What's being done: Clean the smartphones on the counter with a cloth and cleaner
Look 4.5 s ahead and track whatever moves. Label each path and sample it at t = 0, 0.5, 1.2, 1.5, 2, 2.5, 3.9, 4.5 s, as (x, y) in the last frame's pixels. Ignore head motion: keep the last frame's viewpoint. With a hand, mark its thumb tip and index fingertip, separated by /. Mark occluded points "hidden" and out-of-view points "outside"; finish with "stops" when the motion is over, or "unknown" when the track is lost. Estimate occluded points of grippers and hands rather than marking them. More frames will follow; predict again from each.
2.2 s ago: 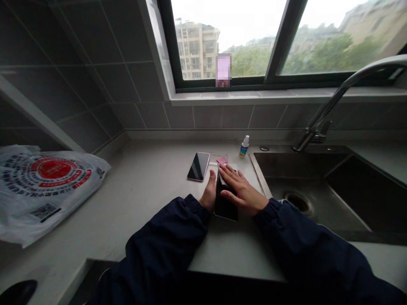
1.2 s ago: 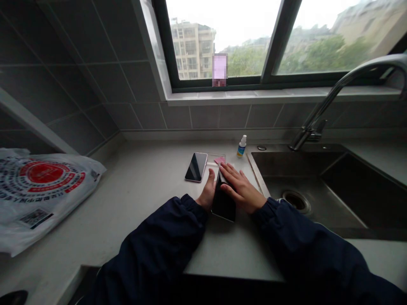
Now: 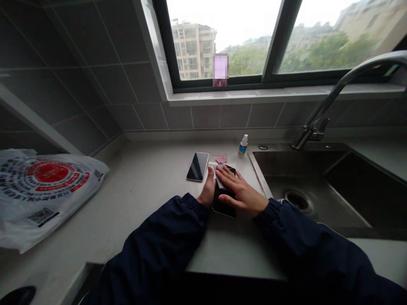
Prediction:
black smartphone: (225, 191) (221, 185) (225, 193) (226, 195) (219, 183) (223, 191) (221, 189) (221, 188)
small grey cleaning cloth: (219, 177) (216, 181) (229, 172) (222, 178) (221, 179) (220, 179) (217, 182) (227, 174)
left hand: (211, 168)/(233, 167) (206, 165)/(230, 167) (213, 168)/(238, 169) (213, 169)/(239, 170) (198, 165)/(227, 171) (207, 166)/(232, 166) (204, 166)/(230, 165) (215, 167)/(231, 165)
right hand: (218, 198)/(214, 170) (220, 196)/(210, 181) (225, 180)/(224, 162) (220, 192)/(217, 168) (218, 212)/(206, 191) (220, 191)/(214, 171) (219, 192)/(210, 175) (225, 180)/(222, 164)

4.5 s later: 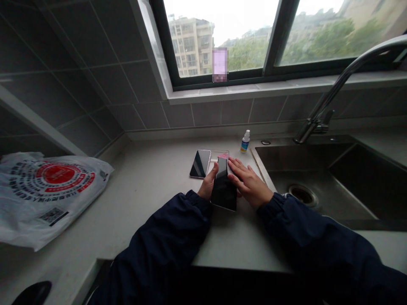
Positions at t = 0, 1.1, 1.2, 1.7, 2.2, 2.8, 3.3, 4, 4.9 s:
black smartphone: (225, 184) (225, 187) (225, 186) (226, 189) (226, 196) (225, 188) (224, 184) (224, 185) (224, 181)
small grey cleaning cloth: (230, 170) (235, 168) (237, 168) (240, 164) (230, 171) (217, 179) (216, 177) (215, 175) (230, 169)
left hand: (218, 163)/(234, 161) (221, 165)/(240, 172) (218, 162)/(239, 167) (221, 163)/(246, 173) (218, 164)/(241, 172) (208, 162)/(234, 166) (209, 164)/(239, 177) (210, 164)/(234, 168) (216, 164)/(227, 159)
right hand: (228, 176)/(225, 160) (237, 166)/(230, 160) (239, 164)/(232, 159) (245, 159)/(233, 158) (233, 173)/(224, 171) (225, 191)/(213, 181) (225, 201)/(210, 190) (225, 190)/(213, 178) (228, 177)/(224, 163)

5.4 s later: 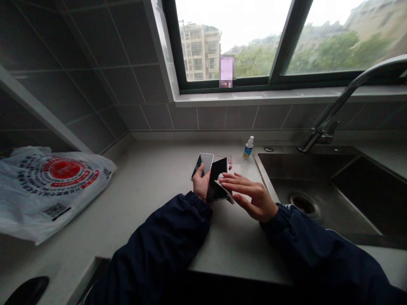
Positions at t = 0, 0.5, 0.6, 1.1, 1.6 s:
black smartphone: (218, 180) (221, 183) (223, 185) (226, 189) (228, 194)
small grey cleaning cloth: (225, 186) (229, 183) (232, 179) (232, 175) (231, 175)
left hand: (205, 163)/(226, 162) (209, 164)/(227, 162) (211, 165)/(231, 164) (217, 165)/(233, 165) (222, 165)/(238, 165)
right hand: (232, 197)/(221, 184) (235, 185)/(224, 182) (235, 181)/(225, 177) (232, 180)/(227, 169) (229, 183)/(227, 165)

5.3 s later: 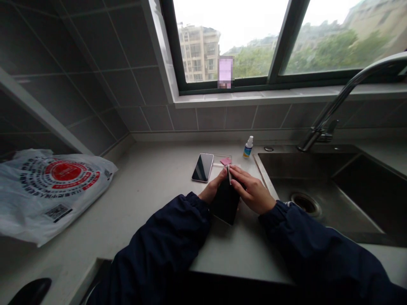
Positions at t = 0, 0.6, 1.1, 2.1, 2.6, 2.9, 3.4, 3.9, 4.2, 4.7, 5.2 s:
black smartphone: hidden (217, 181) (222, 182) (216, 181) (216, 181) (216, 180) (214, 179) (215, 179) (213, 179) (211, 177) (209, 177)
small grey cleaning cloth: (230, 175) (211, 192) (210, 199) (219, 201) (216, 198) (216, 199) (223, 197) (220, 194) (220, 193) (224, 193) (224, 190)
right hand: (232, 182)/(226, 168) (223, 212)/(208, 200) (218, 208)/(208, 200) (222, 204)/(214, 198) (218, 206)/(213, 199) (218, 205)/(213, 197) (228, 201)/(218, 196) (223, 202)/(216, 195) (224, 200)/(215, 193) (224, 197)/(219, 189) (226, 194)/(224, 185)

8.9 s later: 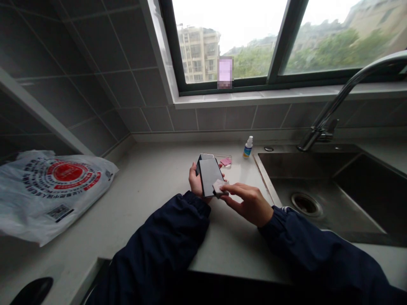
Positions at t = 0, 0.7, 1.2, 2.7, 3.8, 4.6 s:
small grey cleaning cloth: (219, 187) (218, 189) (220, 193) (222, 202) (225, 203) (228, 204)
left hand: (196, 164)/(217, 159) (196, 163)/(217, 159) (196, 164)/(216, 160) (199, 163)/(223, 163) (200, 163)/(225, 165) (204, 166)/(227, 167)
right hand: (223, 197)/(220, 190) (223, 198)/(216, 190) (223, 196)/(218, 191) (222, 195)/(219, 201) (221, 192)/(227, 208) (223, 188)/(235, 206)

